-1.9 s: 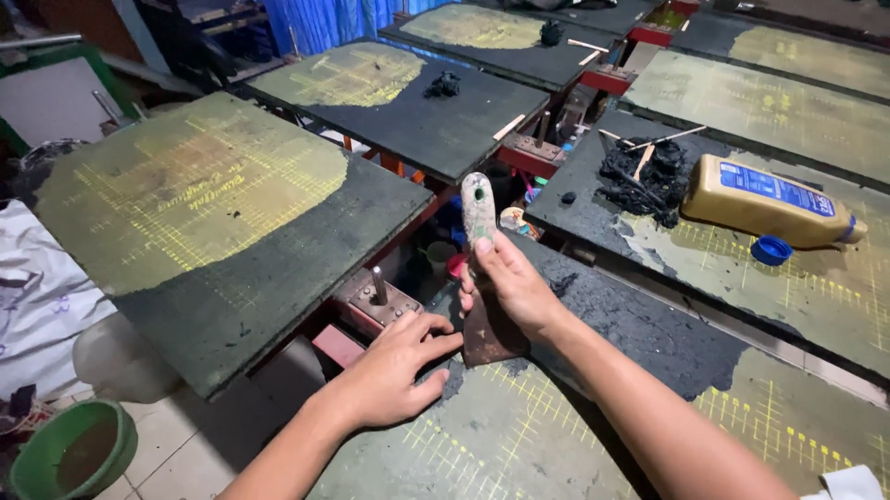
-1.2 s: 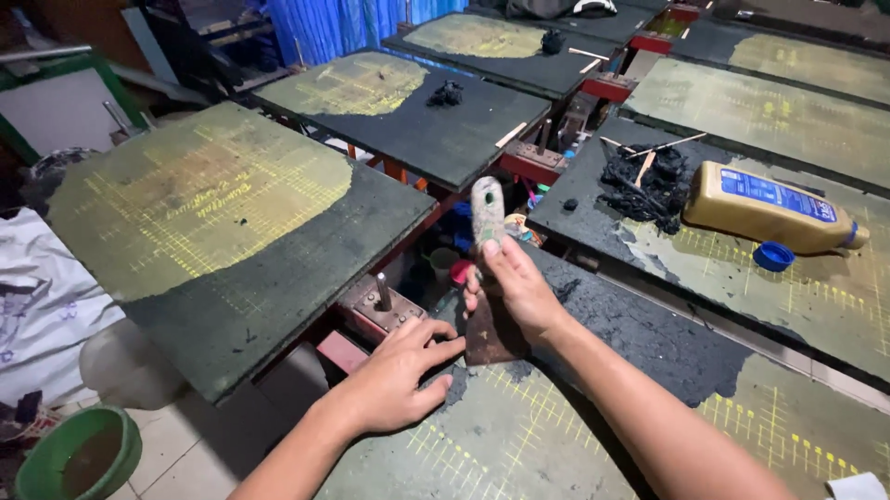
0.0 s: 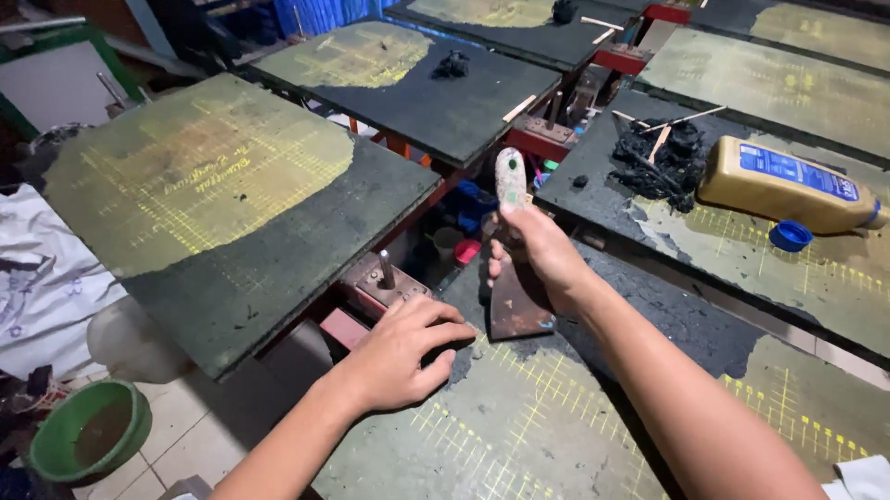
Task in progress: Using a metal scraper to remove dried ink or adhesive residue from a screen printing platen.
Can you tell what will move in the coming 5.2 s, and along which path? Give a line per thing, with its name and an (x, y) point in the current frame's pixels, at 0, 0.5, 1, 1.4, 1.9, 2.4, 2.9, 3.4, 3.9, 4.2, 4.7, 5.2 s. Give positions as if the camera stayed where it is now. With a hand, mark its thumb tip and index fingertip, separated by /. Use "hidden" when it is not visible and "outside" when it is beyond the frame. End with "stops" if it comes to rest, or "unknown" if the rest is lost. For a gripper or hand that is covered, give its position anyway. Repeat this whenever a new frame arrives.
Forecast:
metal scraper with paint-speckled handle: (516, 247) (508, 246) (508, 245) (506, 244) (500, 250) (498, 255) (497, 257) (500, 253) (580, 165) (557, 170) (608, 296) (601, 350)
left hand: (453, 353)/(473, 340) (469, 375)/(475, 364) (469, 379)/(475, 349) (466, 382)/(478, 352) (463, 376)/(464, 359) (454, 370)/(466, 349) (454, 370)/(467, 348) (452, 369)/(470, 345) (463, 374)/(478, 360) (464, 371)/(459, 366) (459, 367)/(468, 357) (450, 352)/(466, 343)
right hand: (498, 205)/(497, 227) (484, 227)/(488, 215) (483, 236)/(489, 223) (483, 234)/(484, 220) (474, 237)/(478, 227) (472, 244)/(474, 226) (470, 246)/(470, 230) (473, 240)/(472, 222) (567, 148)/(559, 134) (532, 183)/(537, 151) (598, 292)/(622, 272) (566, 363)/(567, 375)

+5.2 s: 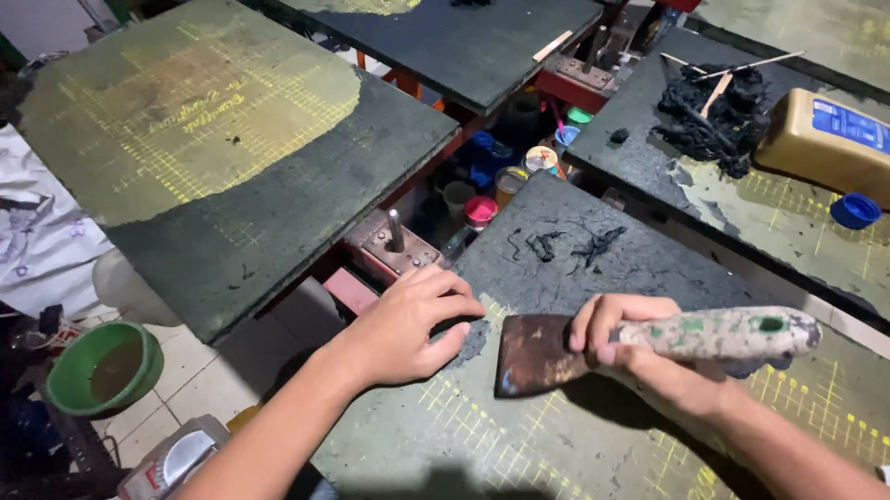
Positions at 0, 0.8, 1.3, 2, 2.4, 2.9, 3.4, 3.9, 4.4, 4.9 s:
metal scraper with paint-speckled handle: (642, 340) (630, 335) (616, 314) (630, 334) (625, 324) (619, 317) (636, 334) (633, 342) (626, 352) (619, 339)
right hand: (599, 353)/(598, 363) (593, 347)/(593, 355) (583, 329)/(593, 339) (594, 344)/(583, 352) (591, 338)/(593, 349) (583, 330)/(589, 344) (598, 341)/(591, 351) (595, 352)/(592, 361) (582, 358)/(580, 368) (578, 339)/(576, 354)

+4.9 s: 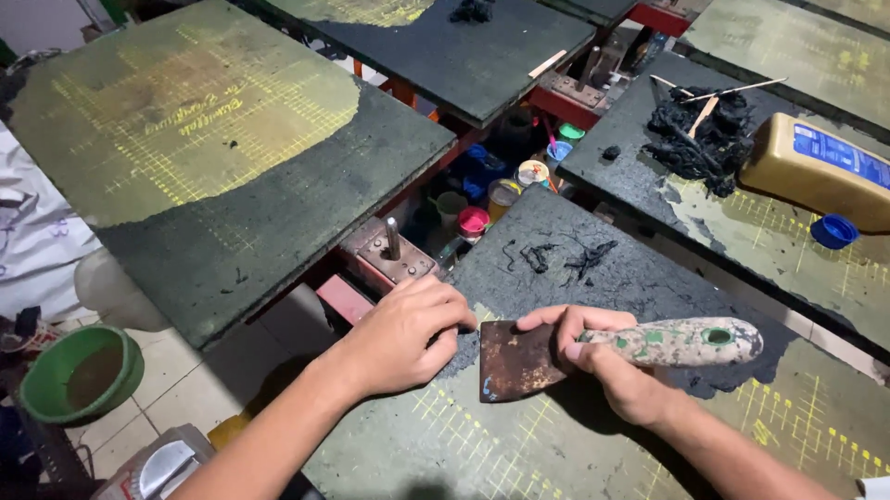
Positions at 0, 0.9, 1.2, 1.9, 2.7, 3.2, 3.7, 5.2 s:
metal scraper with paint-speckled handle: (612, 349) (616, 342) (616, 338) (608, 346) (625, 354) (613, 341) (615, 329) (617, 326)
right hand: (572, 348)/(569, 362) (576, 346)/(574, 357) (575, 341)/(575, 356) (562, 338)/(566, 360) (572, 351)/(570, 374) (562, 333)/(564, 357) (565, 321)/(566, 344) (589, 305)/(566, 324)

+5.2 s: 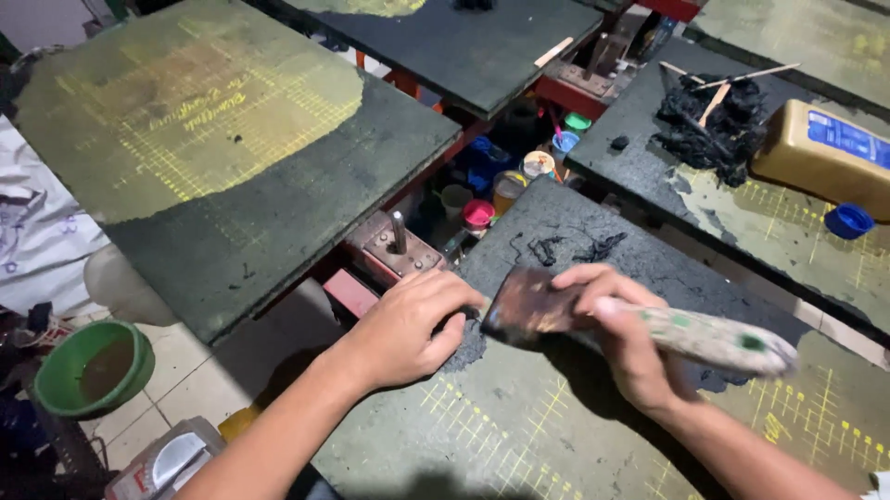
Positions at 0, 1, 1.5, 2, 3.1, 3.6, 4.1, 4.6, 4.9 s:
metal scraper with paint-speckled handle: (629, 322) (629, 317) (601, 353) (598, 353) (594, 397) (613, 292) (645, 301) (620, 312) (608, 315)
left hand: (462, 315)/(479, 311) (484, 413)/(499, 337) (480, 410)/(493, 335) (481, 412)/(491, 336) (452, 363)/(451, 303) (437, 310)/(442, 313) (486, 277)/(493, 236) (454, 261)/(453, 267) (421, 262)/(432, 236)
right hand: (601, 301)/(576, 319) (613, 328)/(589, 295) (593, 408)/(568, 361) (618, 382)/(608, 363) (633, 432)/(598, 368) (643, 313)/(605, 319) (627, 344)/(642, 297) (677, 351)/(618, 313) (632, 365)/(609, 342)

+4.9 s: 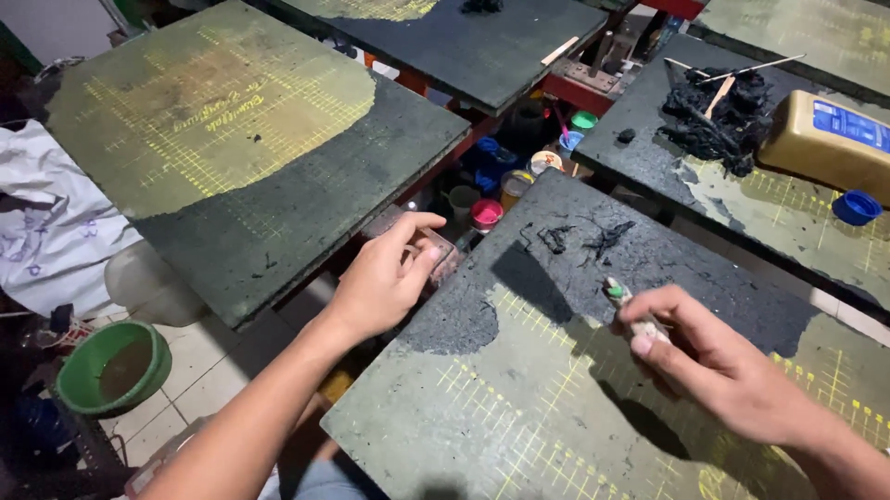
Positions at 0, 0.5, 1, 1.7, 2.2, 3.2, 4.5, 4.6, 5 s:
metal scraper with paint-speckled handle: (617, 297) (598, 300) (608, 289) (608, 288) (618, 300) (633, 289) (602, 366) (593, 363) (586, 353)
left hand: (434, 251)/(444, 226) (470, 262)/(458, 267) (502, 255)/(504, 248) (465, 264)/(434, 289) (453, 262)/(429, 285) (474, 258)/(489, 246) (468, 353)/(498, 314) stops
right hand: (643, 344)/(619, 324) (622, 337)/(610, 299) (625, 323)/(616, 293) (626, 320)/(615, 296) (644, 333)/(628, 299) (650, 329)/(642, 290) (629, 396)/(608, 374) (632, 393)/(603, 369) (627, 381)/(611, 382)

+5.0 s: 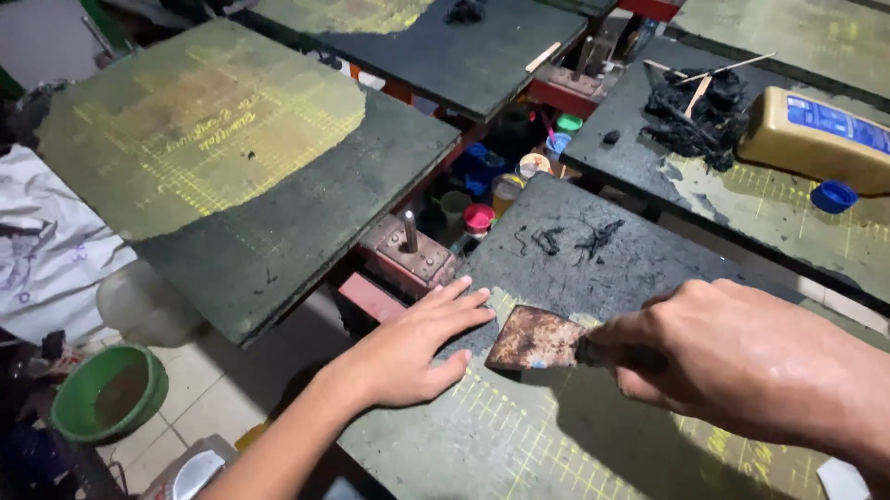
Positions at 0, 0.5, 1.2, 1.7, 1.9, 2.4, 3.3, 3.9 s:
metal scraper with paint-speckled handle: (584, 347) (575, 331) (560, 330) (630, 293) (642, 313) (591, 319) (598, 325) (596, 346)
left hand: (469, 355)/(497, 315) (468, 353)/(497, 314) (447, 343)/(465, 256) (465, 360)/(479, 285) (508, 425)/(527, 339) (496, 402)/(493, 334) (469, 295)/(475, 288) (471, 334)/(484, 310)
right hand: (624, 371)/(610, 374) (582, 355)/(629, 366) (568, 362)/(578, 342) (682, 326)/(654, 262) (672, 353)/(674, 309) (620, 351)/(614, 335) (609, 341)/(582, 293) (594, 371)/(573, 314)

